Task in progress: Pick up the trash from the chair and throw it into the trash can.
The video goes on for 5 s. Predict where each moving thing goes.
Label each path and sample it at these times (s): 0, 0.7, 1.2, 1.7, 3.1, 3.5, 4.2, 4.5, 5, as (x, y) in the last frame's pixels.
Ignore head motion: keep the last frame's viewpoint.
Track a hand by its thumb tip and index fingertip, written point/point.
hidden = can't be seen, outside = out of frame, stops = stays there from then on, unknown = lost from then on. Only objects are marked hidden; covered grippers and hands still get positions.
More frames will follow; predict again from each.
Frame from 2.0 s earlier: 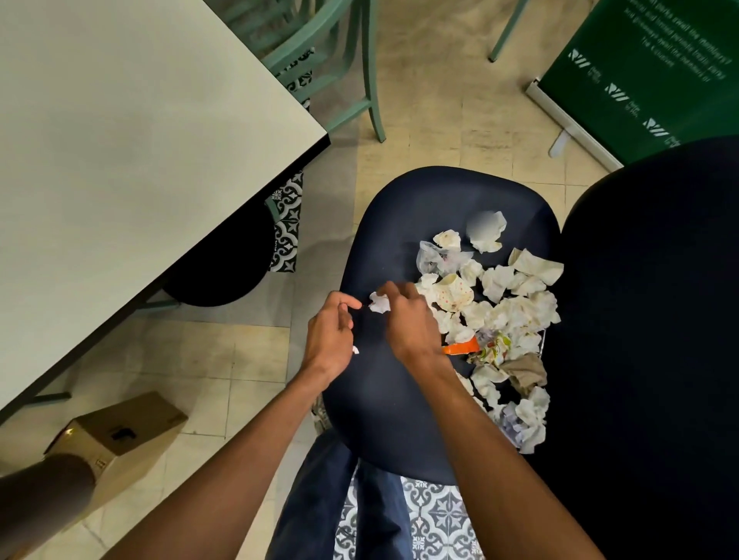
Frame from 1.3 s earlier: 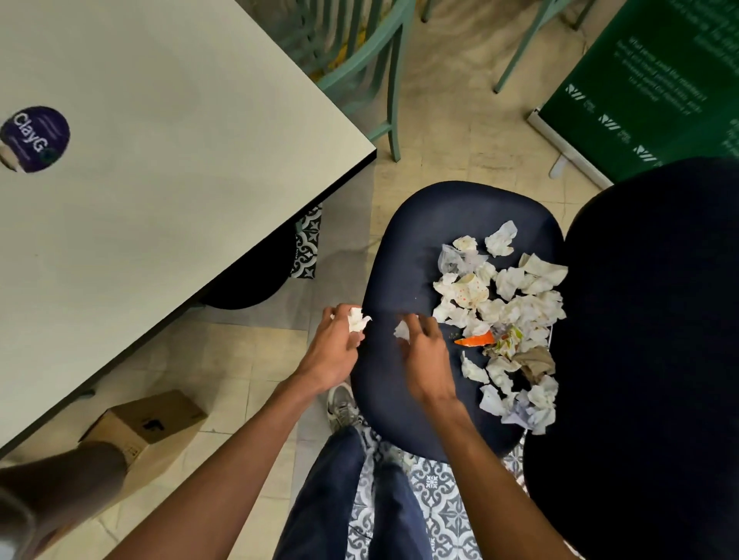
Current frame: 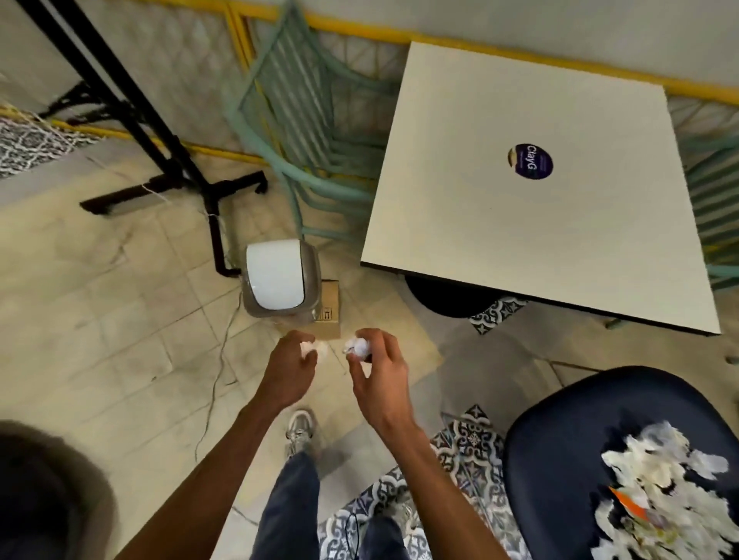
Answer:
small white crumpled tissue: (308, 348) (238, 290) (260, 284) hidden hidden hidden hidden hidden hidden
bluish-white paper ball: (359, 348) (277, 293) (276, 286) hidden hidden hidden hidden hidden hidden
white crumpled tissue: outside outside outside outside outside outside outside outside (676, 538)
white trash can swing lid: (275, 274) (275, 274) (273, 254) (271, 252) (282, 285) stops
left hand: (312, 356)/(310, 345) (249, 297)/(241, 286) (260, 286)/(262, 275) (273, 296)/(274, 269) (560, 504)/(567, 482) (632, 532)/(637, 518) (647, 548)/(653, 539) outside outside
right hand: (353, 354)/(357, 335) (277, 296)/(275, 288) (283, 303)/(275, 268) (285, 300)/(283, 264) outside/(611, 545) outside outside outside outside

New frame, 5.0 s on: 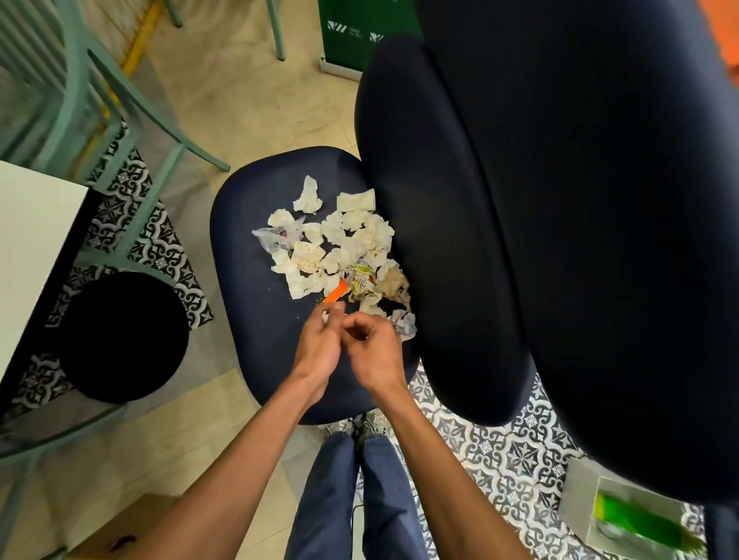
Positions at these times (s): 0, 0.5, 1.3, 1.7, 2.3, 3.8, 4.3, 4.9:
white crumpled tissue: (327, 316) (304, 324) (262, 387) outside outside outside hidden hidden
lavender crumpled paper: (403, 323) (390, 321) (366, 312) (241, 426) outside outside hidden hidden
left hand: (339, 305)/(346, 303) (306, 316)/(316, 334) (255, 400)/(252, 365) outside outside outside outside outside
right hand: (339, 332)/(331, 328) (403, 330)/(396, 312) (380, 324)/(376, 313) (235, 482)/(242, 470) outside outside outside outside

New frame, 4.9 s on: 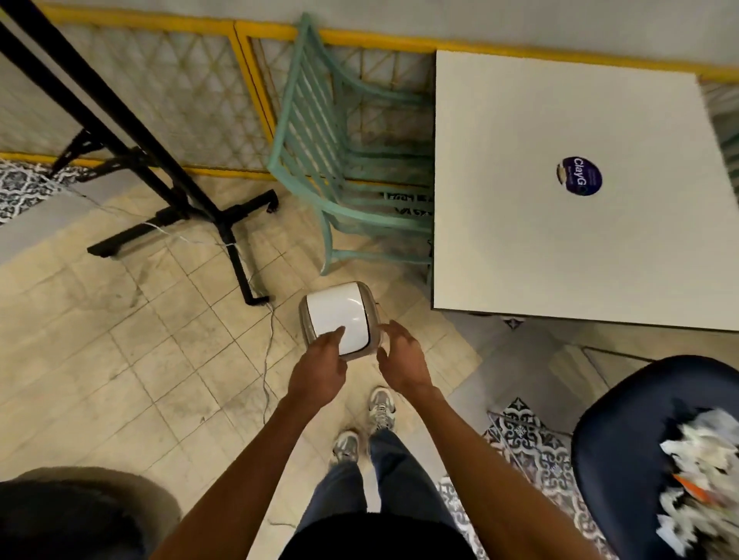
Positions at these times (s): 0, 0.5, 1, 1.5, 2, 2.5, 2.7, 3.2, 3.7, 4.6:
narrow white tissue scrap: (670, 499) (670, 499) (670, 499) (670, 499) (670, 499) (665, 508) (649, 516) (688, 507) (598, 468) (399, 381)
folded white tissue scrap: (674, 533) (674, 533) (674, 533) (674, 533) (674, 533) (673, 546) (662, 543) outside outside (449, 386)
left hand: (342, 361)/(341, 327) (442, 410)/(451, 371) (649, 510)/(658, 481) outside (728, 538)/(732, 534) (664, 514)/(679, 520) (654, 504)/(664, 512) (697, 491)/(705, 504) outside/(729, 497) (398, 403)/(406, 384)
right hand: (380, 350)/(380, 329) (518, 435)/(532, 411) outside outside outside (670, 554)/(664, 535) (663, 557)/(658, 547) outside outside (455, 396)/(449, 386)

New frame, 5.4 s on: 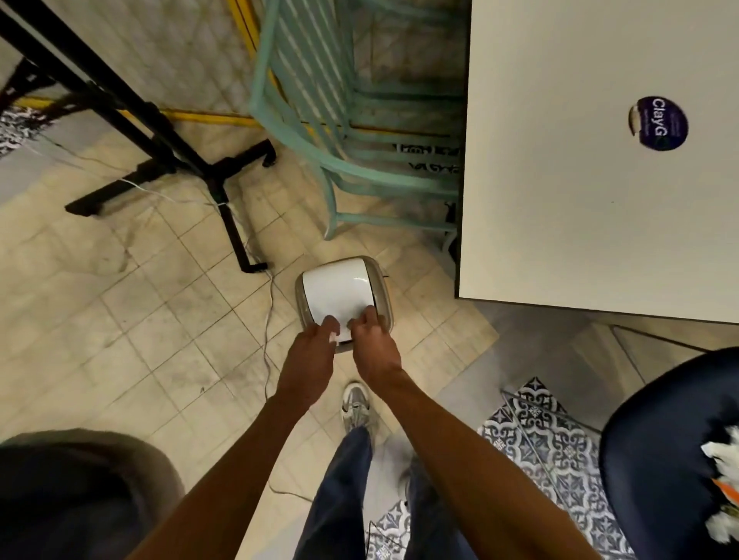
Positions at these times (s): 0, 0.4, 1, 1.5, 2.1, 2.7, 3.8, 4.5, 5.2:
off-white crumpled tissue: (723, 525) (723, 525) (723, 525) (723, 525) (723, 525) (723, 525) (717, 531) outside outside
left hand: (333, 346)/(337, 331) (340, 336)/(342, 313) (346, 351)/(356, 309) (408, 398)/(407, 352) (644, 489)/(651, 446) outside outside outside outside
right hand: (358, 346)/(352, 323) (334, 324)/(345, 296) (368, 347)/(365, 304) (469, 387)/(479, 355) (720, 523)/(728, 498) outside (727, 555)/(720, 539) outside outside

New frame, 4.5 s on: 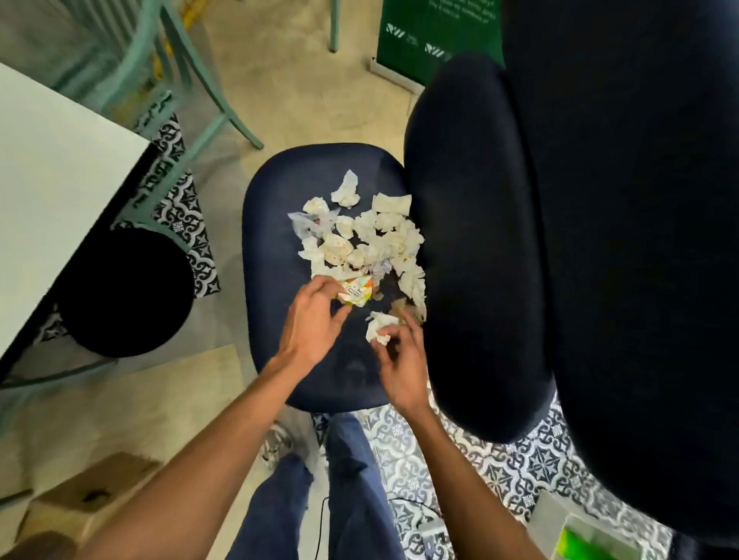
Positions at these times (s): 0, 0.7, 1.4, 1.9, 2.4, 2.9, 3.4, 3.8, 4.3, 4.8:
yellow-green printed wrapper: (357, 290) outside outside outside outside outside hidden hidden hidden hidden
off-white crumpled tissue: (381, 327) (105, 486) outside outside outside hidden hidden hidden hidden hidden
left hand: (345, 309)/(341, 292) outside/(4, 553) outside outside outside outside outside outside outside (150, 544)/(144, 505)
right hand: (378, 343)/(381, 335) (88, 534)/(100, 527) outside outside outside outside outside outside outside (243, 481)/(265, 434)

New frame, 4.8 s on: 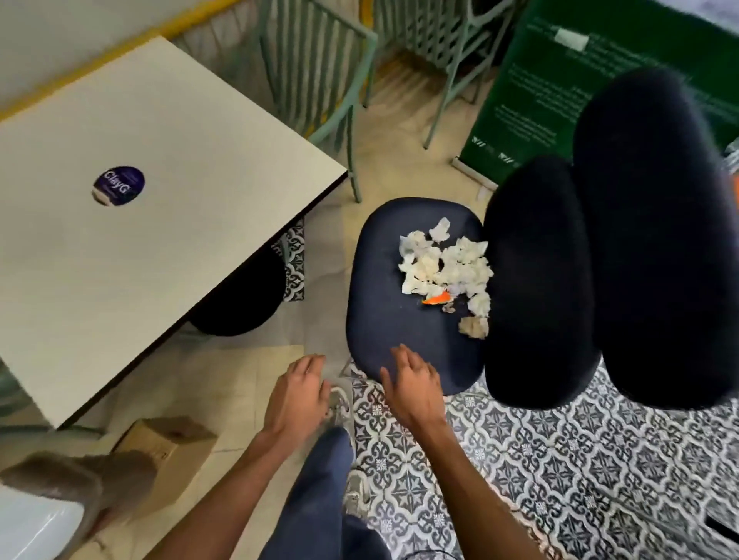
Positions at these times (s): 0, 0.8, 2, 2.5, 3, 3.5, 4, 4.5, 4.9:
brown crumpled napkin: (473, 327) (470, 326) (485, 301) (448, 248) (174, 338) outside (47, 530) (69, 506) hidden
large white crumpled tissue: hidden (435, 267) (469, 260) (412, 249) (97, 425) outside outside outside outside
white trash can swing lid: (35, 523) (35, 523) (35, 523) (35, 523) (35, 523) (35, 523) (35, 523) (14, 502) (31, 508)
left hand: (323, 388)/(322, 365) (437, 302)/(437, 292) (469, 258)/(475, 247) (412, 244)/(412, 226) (44, 448)/(41, 418) outside outside outside outside
right hand: (384, 368)/(396, 348) (482, 330)/(481, 314) (500, 296)/(501, 283) (458, 248)/(465, 240) (116, 395)/(112, 370) outside outside (11, 525)/(15, 515) (14, 528)/(10, 522)

